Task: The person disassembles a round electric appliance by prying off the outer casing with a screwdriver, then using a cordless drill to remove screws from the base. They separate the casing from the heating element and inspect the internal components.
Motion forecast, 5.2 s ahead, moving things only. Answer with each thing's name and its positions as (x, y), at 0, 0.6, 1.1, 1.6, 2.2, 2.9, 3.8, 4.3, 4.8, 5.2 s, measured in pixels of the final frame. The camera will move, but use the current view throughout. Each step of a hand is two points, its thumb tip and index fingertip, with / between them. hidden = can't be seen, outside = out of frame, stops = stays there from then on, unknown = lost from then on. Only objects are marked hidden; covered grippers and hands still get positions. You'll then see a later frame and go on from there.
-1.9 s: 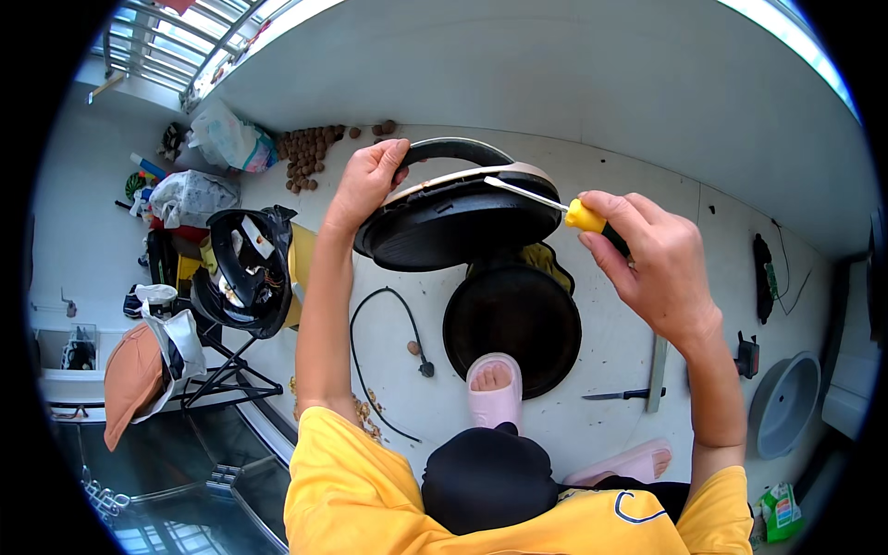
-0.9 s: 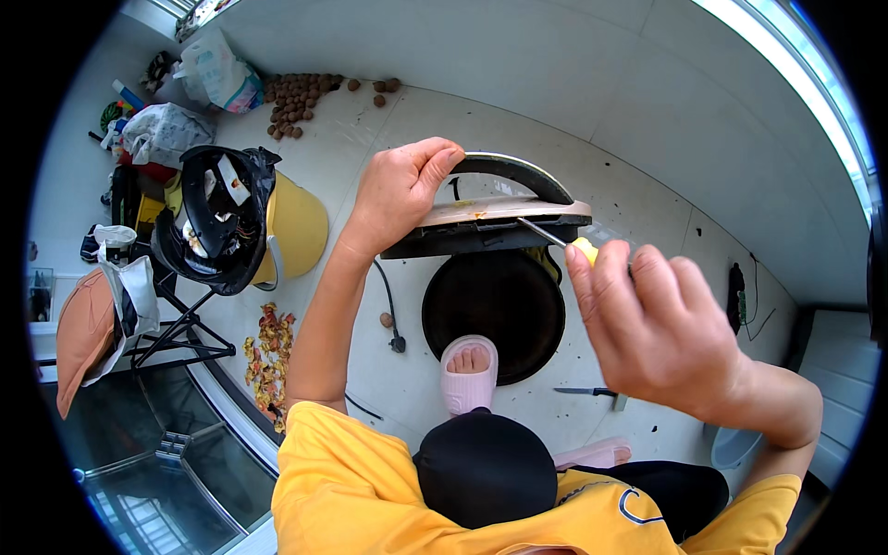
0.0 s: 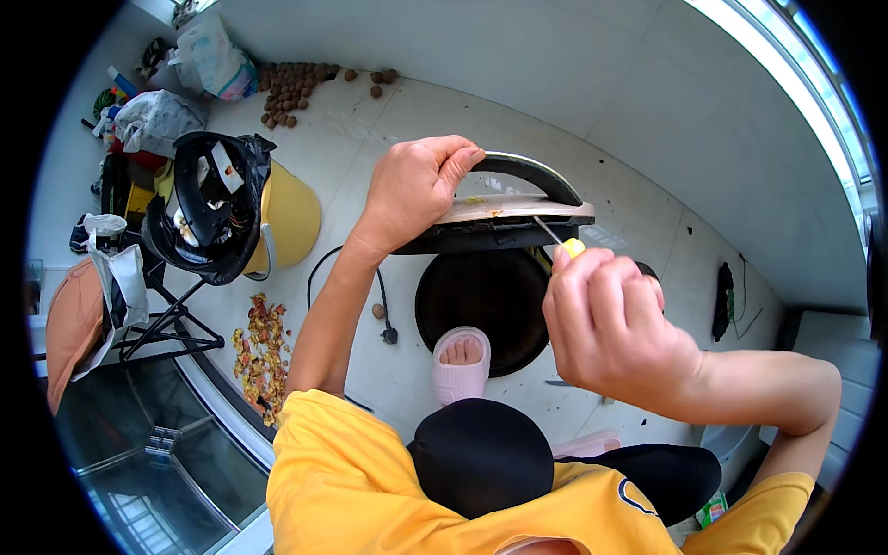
yellow and green screwdriver: (572, 248) (582, 216) hidden hidden (546, 88) (528, 70) (522, 72) (530, 128) hidden hidden
beige and black lid casing with handle: (494, 207) (508, 193) (497, 175) (499, 158) (507, 109) (500, 102) (496, 106) (485, 128) (489, 210) (452, 183)
round metal heating plate: (488, 239) (498, 225) (487, 214) (499, 202) (492, 171) (483, 171) (477, 179) (475, 189) (474, 241) (446, 227)
left hand: (476, 148)/(467, 150) (497, 139)/(484, 140) (495, 119)/(482, 124) (493, 102)/(481, 111) (478, 62)/(460, 85) (463, 55)/(449, 70) (456, 64)/(442, 76) (453, 81)/(437, 109) (478, 146)/(457, 172) (471, 120)/(452, 142)
right hand: (583, 264)/(604, 260) (622, 225)/(613, 206) (615, 178)/(614, 183) (602, 134)/(613, 149) (565, 65)/(573, 66) (529, 53)/(532, 45) (527, 50)/(530, 44) (561, 99)/(570, 109) (598, 236)/(601, 243) (567, 171)/(579, 185)

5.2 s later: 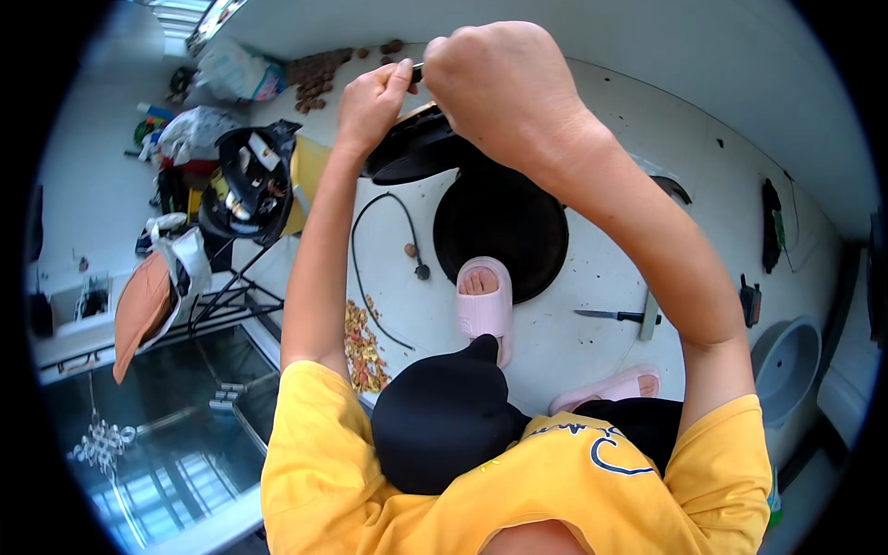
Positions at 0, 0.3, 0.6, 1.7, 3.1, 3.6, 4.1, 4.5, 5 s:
yellow and green screwdriver: hidden hidden hidden (462, 136) (611, 203) (615, 201) (475, 131) (294, 59) (293, 61)
beige and black lid casing with handle: (413, 118) (427, 109) (425, 101) (442, 149) (461, 206) (460, 197) (400, 187) (349, 146) (358, 126)
round metal heating plate: (416, 155) (443, 142) (449, 140) (450, 173) hidden hidden (409, 205) (361, 155) (389, 151)
left hand: (407, 62)/(410, 86) (414, 61)/(415, 82) (422, 57)/(423, 79) (427, 98)/(432, 130) (520, 167)/(523, 202) (509, 186)/(524, 199) (388, 135)/(404, 162) (321, 103)/(342, 125) (325, 106)/(347, 127)
right hand: (458, 71)/(475, 80) (432, 74)/(457, 74) (429, 68)/(463, 62) (456, 115)/(484, 120) (600, 216)/(637, 212) (596, 211)/(634, 215) (468, 149)/(486, 112) (276, 68)/(300, 81) (283, 71)/(304, 73)

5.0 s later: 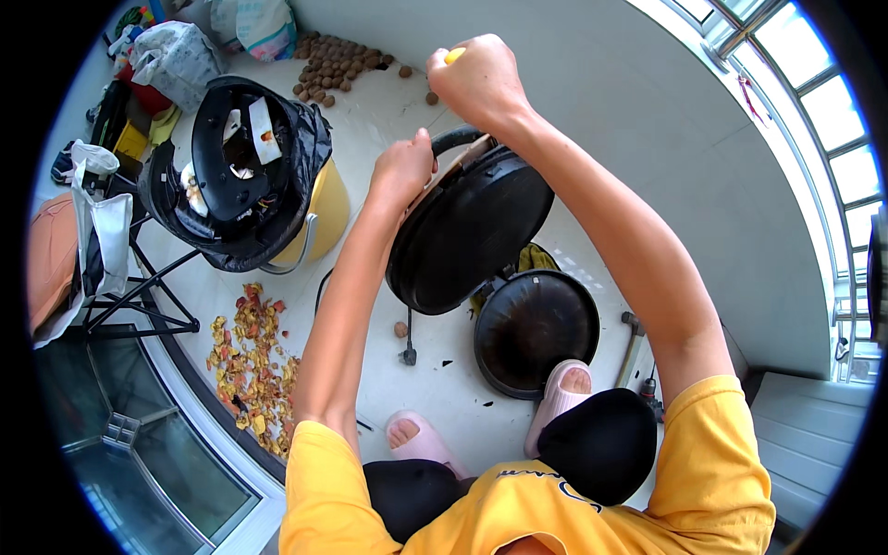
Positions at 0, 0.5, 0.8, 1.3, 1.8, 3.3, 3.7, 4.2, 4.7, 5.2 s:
yellow and green screwdriver: (457, 58) (515, 104) (499, 103) (467, 106) (477, 109) (506, 126) (465, 104) (485, 116) (462, 110) (433, 120)
beige and black lid casing with handle: (447, 180) (461, 187) (453, 184) (437, 170) (434, 170) (447, 188) (436, 175) (444, 186) (433, 188) (416, 191)
round metal heating plate: (475, 232) (486, 239) (477, 236) (464, 231) (466, 228) (479, 237) (467, 233) (477, 234) (466, 239) (454, 247)
left hand: (419, 129)/(427, 170) (435, 131)/(434, 165) (432, 132)/(430, 179) (435, 138)/(403, 175) (464, 149)/(434, 146) (475, 158)/(460, 152) (421, 126)/(430, 153) (431, 134)/(440, 158) (413, 141)/(418, 162) (401, 149)/(401, 172)
right hand: (437, 59)/(452, 82) (484, 51)/(490, 62) (466, 56)/(465, 77) (428, 63)/(432, 87) (430, 61)/(435, 82) (479, 47)/(502, 73) (428, 46)/(435, 65) (451, 56)/(456, 78) (415, 68)/(420, 81) (394, 87)/(398, 86)

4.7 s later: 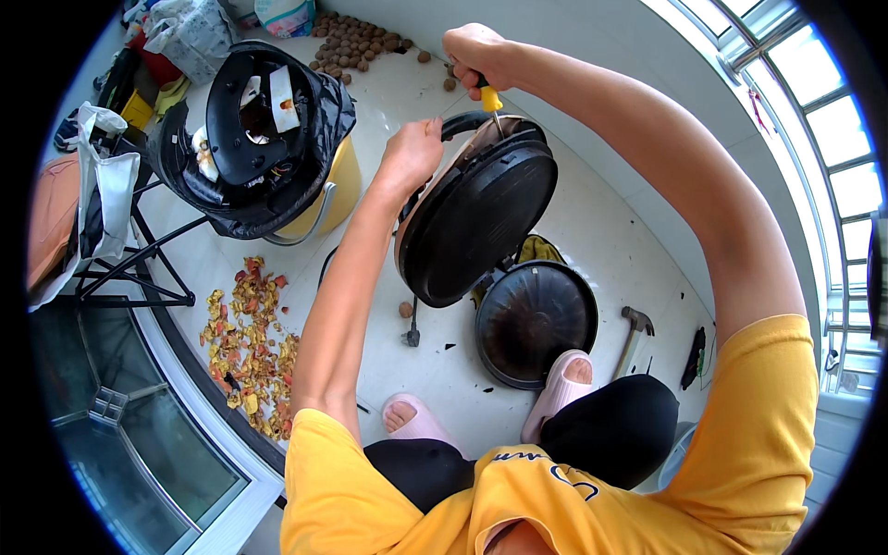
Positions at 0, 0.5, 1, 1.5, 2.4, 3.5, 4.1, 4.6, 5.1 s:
yellow and green screwdriver: (490, 96) (461, 103) (476, 104) (598, 117) (499, 189) (458, 125) (405, 113) (484, 107) (525, 198)
beige and black lid casing with handle: (452, 169) (436, 171) (427, 175) (464, 191) (462, 202) (458, 197) (424, 177) (455, 190) (475, 218)
round metal heating plate: (481, 222) (469, 228) (465, 227) (488, 236) (482, 248) (476, 247) (456, 235) (476, 234) (489, 249)
left hand: (438, 122)/(439, 143) (426, 128)/(422, 151) (410, 148)/(420, 167) (425, 180)/(444, 185) (416, 180)/(438, 200) (426, 174)/(441, 194) (397, 161)/(425, 172) (421, 166)/(448, 172) (446, 179)/(468, 192)
right hand: (448, 52)/(453, 64) (425, 68)/(431, 66) (443, 56)/(457, 67) (670, 31)/(682, 97) (534, 82)/(544, 158) (405, 96)/(432, 136) (340, 72)/(357, 76) outside/(545, 42) (610, 108)/(613, 186)

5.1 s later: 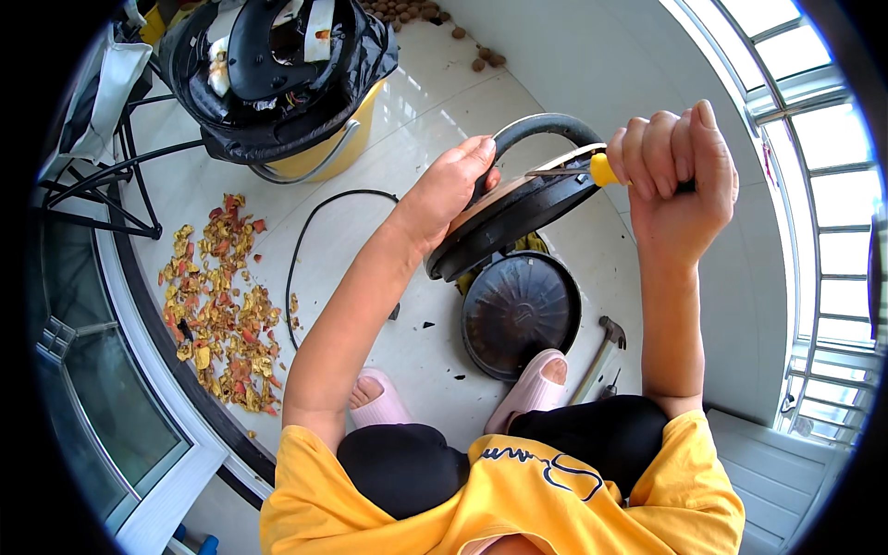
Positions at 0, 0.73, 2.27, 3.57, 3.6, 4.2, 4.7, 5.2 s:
yellow and green screwdriver: (606, 169) (622, 176) (473, 88) (469, 96) (472, 95) (460, 92) (419, 138) (401, 150)
beige and black lid casing with handle: (511, 187) (518, 187) (459, 151) (529, 118) (525, 119) (496, 116) (480, 124) (467, 128)
round metal heating plate: (518, 222) (523, 224) (485, 201) (516, 192) (519, 192) (507, 201) (498, 201) (489, 203)
left hand: (491, 140)/(508, 160) (492, 141)/(512, 157) (462, 122)/(469, 125) (476, 27)/(497, 66) (482, 30)/(501, 68) (474, 46)/(483, 44) (415, 100)/(438, 103) (391, 111)/(417, 109)
right hand: (706, 115)/(688, 180) (696, 130)/(687, 171) (437, 39)/(450, 76) (574, 140)/(568, 128) (556, 136)/(549, 122) (498, 138)/(507, 120) (488, 148)/(496, 125) (486, 135)/(490, 119)

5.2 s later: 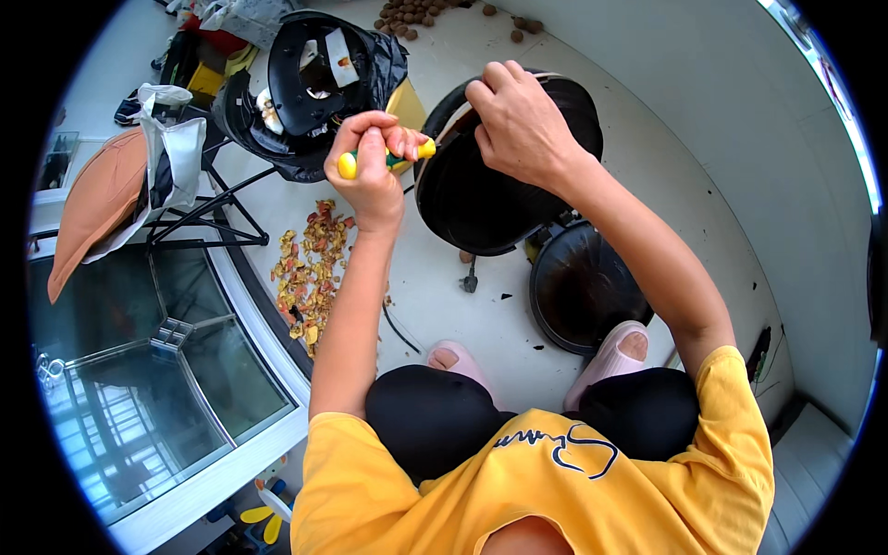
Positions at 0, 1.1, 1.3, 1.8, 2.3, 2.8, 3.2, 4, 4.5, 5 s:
yellow and green screwdriver: (393, 158) (402, 123) (414, 107) (411, 101) (345, 135) (394, 125) (400, 119) (314, 158) (285, 205) (129, 221)
beige and black lid casing with handle: (455, 119) (453, 115) (455, 109) (451, 113) (444, 164) (475, 183) (473, 180) (446, 189) (477, 205) (246, 110)
round metal heating plate: (505, 180) (505, 179) (506, 177) (505, 178) (569, 201) (593, 281) (598, 293) (595, 285) stops
left hand: (376, 130)/(395, 123) (397, 93)/(418, 91) (416, 74)/(430, 79) (407, 70)/(409, 76) (327, 89)/(326, 106) (389, 80)/(402, 82) (402, 70)/(415, 72) (299, 99)/(314, 86) (251, 151)/(258, 136) (97, 221)/(97, 221)
right hand: (486, 118)/(486, 102) (473, 111)/(477, 97) (473, 110)/(477, 93) (474, 111)/(472, 96) (495, 251)/(505, 241) (625, 337)/(630, 322) (652, 356)/(688, 326) (669, 325)/(683, 304) (635, 316)/(634, 304) (629, 319)/(622, 316)

